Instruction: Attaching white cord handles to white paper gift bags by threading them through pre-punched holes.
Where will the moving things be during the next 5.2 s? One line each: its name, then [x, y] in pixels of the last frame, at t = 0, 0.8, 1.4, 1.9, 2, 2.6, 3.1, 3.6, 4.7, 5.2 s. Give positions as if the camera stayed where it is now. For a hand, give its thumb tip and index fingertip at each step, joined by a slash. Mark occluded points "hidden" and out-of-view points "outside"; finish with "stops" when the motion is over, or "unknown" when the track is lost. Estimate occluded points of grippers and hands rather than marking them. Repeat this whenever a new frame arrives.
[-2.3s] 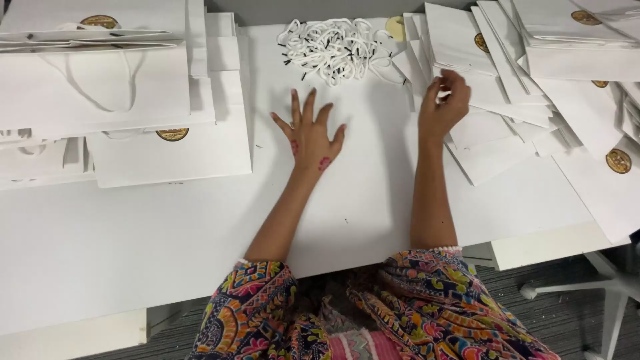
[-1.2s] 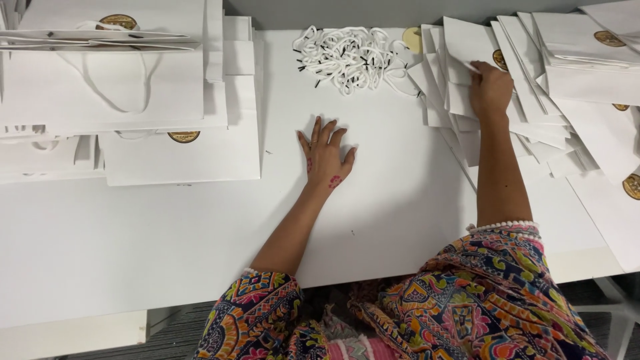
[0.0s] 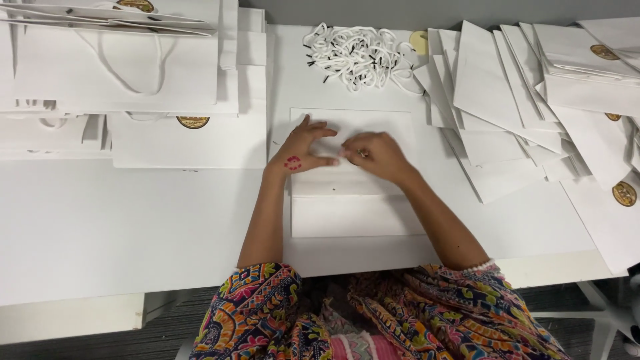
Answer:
white cord handle with black tips: hidden [356, 91] [366, 143] [370, 115] [358, 123] [445, 135] [366, 137] [350, 142] [343, 148] [343, 146]
white cord handle with black tips: hidden hidden [316, 106] [315, 126] stops
left hand: [338, 167]/[336, 134] [312, 200]/[334, 148] [315, 201]/[335, 148] [314, 203]/[335, 148] [314, 203]/[335, 147] [318, 198]/[335, 153] [325, 177]/[329, 167] [321, 159]/[320, 157] stops
right hand: [343, 156]/[343, 151] [359, 103]/[358, 108] [389, 163]/[384, 166] [360, 110]/[363, 103] [348, 120]/[351, 116] [465, 106]/[476, 103] [349, 144]/[345, 138] [339, 151]/[332, 148] [341, 154]/[330, 142] [331, 159]/[330, 156]

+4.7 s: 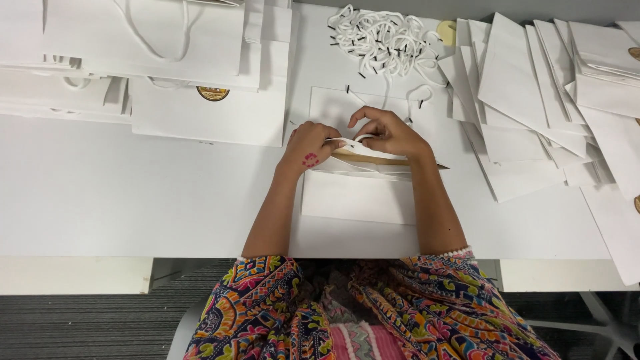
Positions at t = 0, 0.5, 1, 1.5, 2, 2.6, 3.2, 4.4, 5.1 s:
white paper gift bag with gold logo: [366, 158] [365, 158] [366, 158] [365, 158] [366, 158] [360, 143] [355, 143] [352, 144] [349, 145]
white cord handle with black tips: [366, 136] [366, 134] [356, 136] [369, 124] [408, 100] [381, 106] [372, 99] [371, 117] [372, 122]
left hand: [345, 144]/[339, 142] [343, 141]/[339, 140] [344, 145]/[339, 141] [342, 145]/[337, 142] [342, 145]/[337, 146] [332, 151]/[351, 126] [358, 148]/[361, 149] [355, 143]/[357, 143] [353, 143]/[359, 139]
right hand: [363, 142]/[353, 129] [352, 146]/[351, 143] [353, 129]/[345, 127] [368, 120]/[370, 128] [440, 77]/[437, 93] [391, 106]/[382, 96] [391, 113]/[383, 102] [390, 136]/[385, 134] [387, 139]/[381, 137]

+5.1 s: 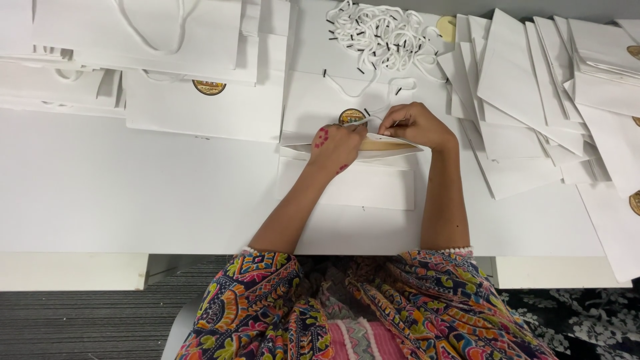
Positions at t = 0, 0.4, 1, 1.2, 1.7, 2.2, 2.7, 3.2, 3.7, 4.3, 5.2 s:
white paper gift bag with gold logo: [349, 141] [348, 141] [347, 145] [348, 146] [347, 146] [347, 146] [347, 147] [353, 154] [352, 153] [348, 147] [350, 152]
white cord handle with black tips: [372, 118] [372, 120] [374, 130] [373, 130] [369, 129] [373, 126] [385, 121] [365, 133] [365, 133] [365, 133] hidden
white cord handle with black tips: [391, 89] [391, 89] [391, 89] [391, 89] [391, 89] [391, 89] [391, 89] [391, 106] [417, 90] [427, 102] [366, 119]
left hand: [353, 138]/[359, 135] [371, 137]/[355, 141] [370, 132]/[354, 138] [365, 131]/[358, 133] [364, 129]/[356, 132] [370, 133]/[354, 136] [371, 134]/[355, 139] [376, 152]/[357, 158] [372, 153]/[358, 156] [307, 175]/[326, 129] [334, 123]/[326, 116]
right hand: [387, 135]/[381, 133] [386, 135]/[380, 133] [391, 143]/[384, 133] [380, 147]/[371, 137] [375, 144]/[375, 135] [379, 115]/[369, 126] [390, 120]/[388, 123] [391, 102]/[392, 100] [409, 88]/[414, 87] [427, 80]/[425, 73] [356, 107]/[353, 108]

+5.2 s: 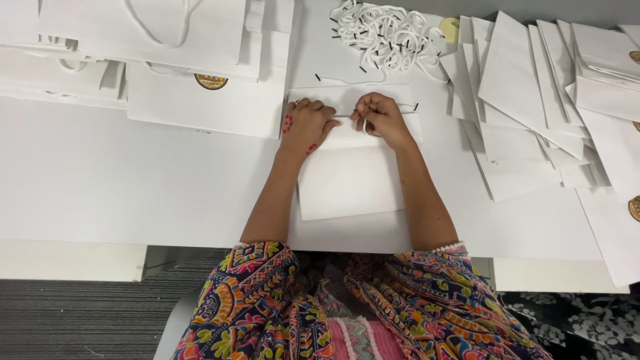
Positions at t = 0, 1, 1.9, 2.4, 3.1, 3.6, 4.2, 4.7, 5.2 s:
white paper gift bag with gold logo: [353, 153] [360, 148] [361, 147] [361, 147] [361, 143] [363, 140] [361, 131] stops
left hand: [338, 123]/[330, 116] [348, 137]/[330, 113] [342, 129]/[333, 111] [339, 128]/[334, 111] [341, 126]/[338, 112] [336, 123]/[337, 112] [335, 127]/[333, 122] [338, 124]/[335, 118] [335, 120]/[332, 117]
right hand: [361, 108]/[358, 109] [354, 107]/[356, 103] [349, 118]/[352, 121] [343, 118]/[345, 117] [341, 116]/[339, 107] [343, 119]/[344, 113] [344, 136]/[340, 120] [343, 127]/[349, 111] [344, 127]/[346, 123]

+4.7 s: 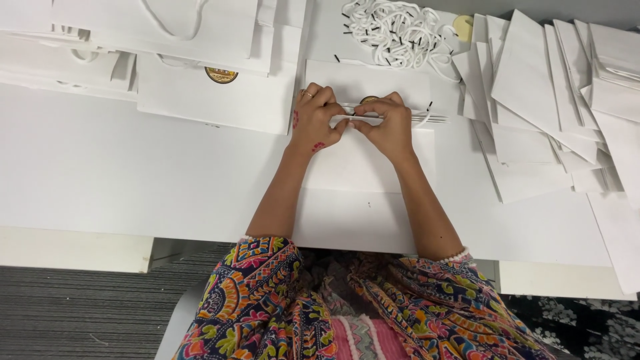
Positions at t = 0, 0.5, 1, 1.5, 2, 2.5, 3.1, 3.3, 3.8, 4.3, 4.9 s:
white paper gift bag with gold logo: [369, 130] [368, 128] [367, 127] [365, 131] [362, 158] stops
white cord handle with black tips: [388, 122] [385, 121] [386, 121] [437, 107] [403, 115] [393, 105] [398, 108] [398, 104] [399, 110] [396, 127] [398, 150]
left hand: [345, 122]/[343, 116] [343, 118]/[339, 115] [341, 113]/[340, 111] [338, 105]/[334, 109] [336, 120]/[328, 124] [372, 119]/[347, 117] [395, 149]/[383, 122] [396, 150]/[379, 123] [392, 142]/[385, 119] [392, 139]/[382, 127] [385, 149]/[381, 125]
right hand: [350, 126]/[357, 109] [351, 126]/[354, 122] [366, 131]/[370, 136] [512, 88]/[489, 114] [431, 86]/[421, 94] [419, 94]/[405, 82] [418, 89]/[407, 91] [419, 88]/[409, 93] [410, 100]/[416, 100] [408, 126]/[412, 120] [412, 146]/[413, 148]

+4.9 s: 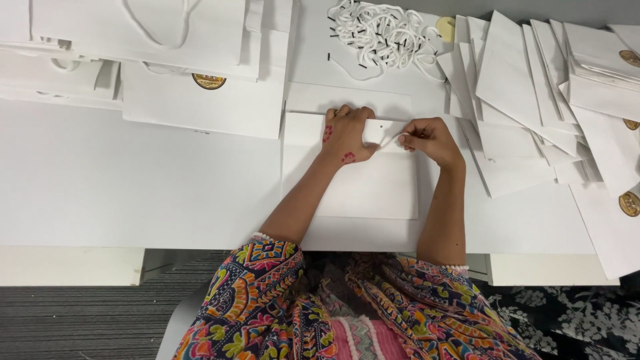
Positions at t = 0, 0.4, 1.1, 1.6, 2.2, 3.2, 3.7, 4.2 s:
left hand: [373, 143]/[369, 120] [372, 158]/[369, 117] [371, 158]/[368, 116] [371, 159]/[368, 119] [371, 157]/[369, 119] [374, 153]/[373, 117] stops
right hand: [399, 139]/[401, 141] [390, 138]/[386, 131] [390, 130]/[386, 121] [389, 127]/[389, 124] [384, 127]/[388, 127] [380, 131]/[386, 114] [378, 136]/[384, 116] [378, 135]/[393, 124]

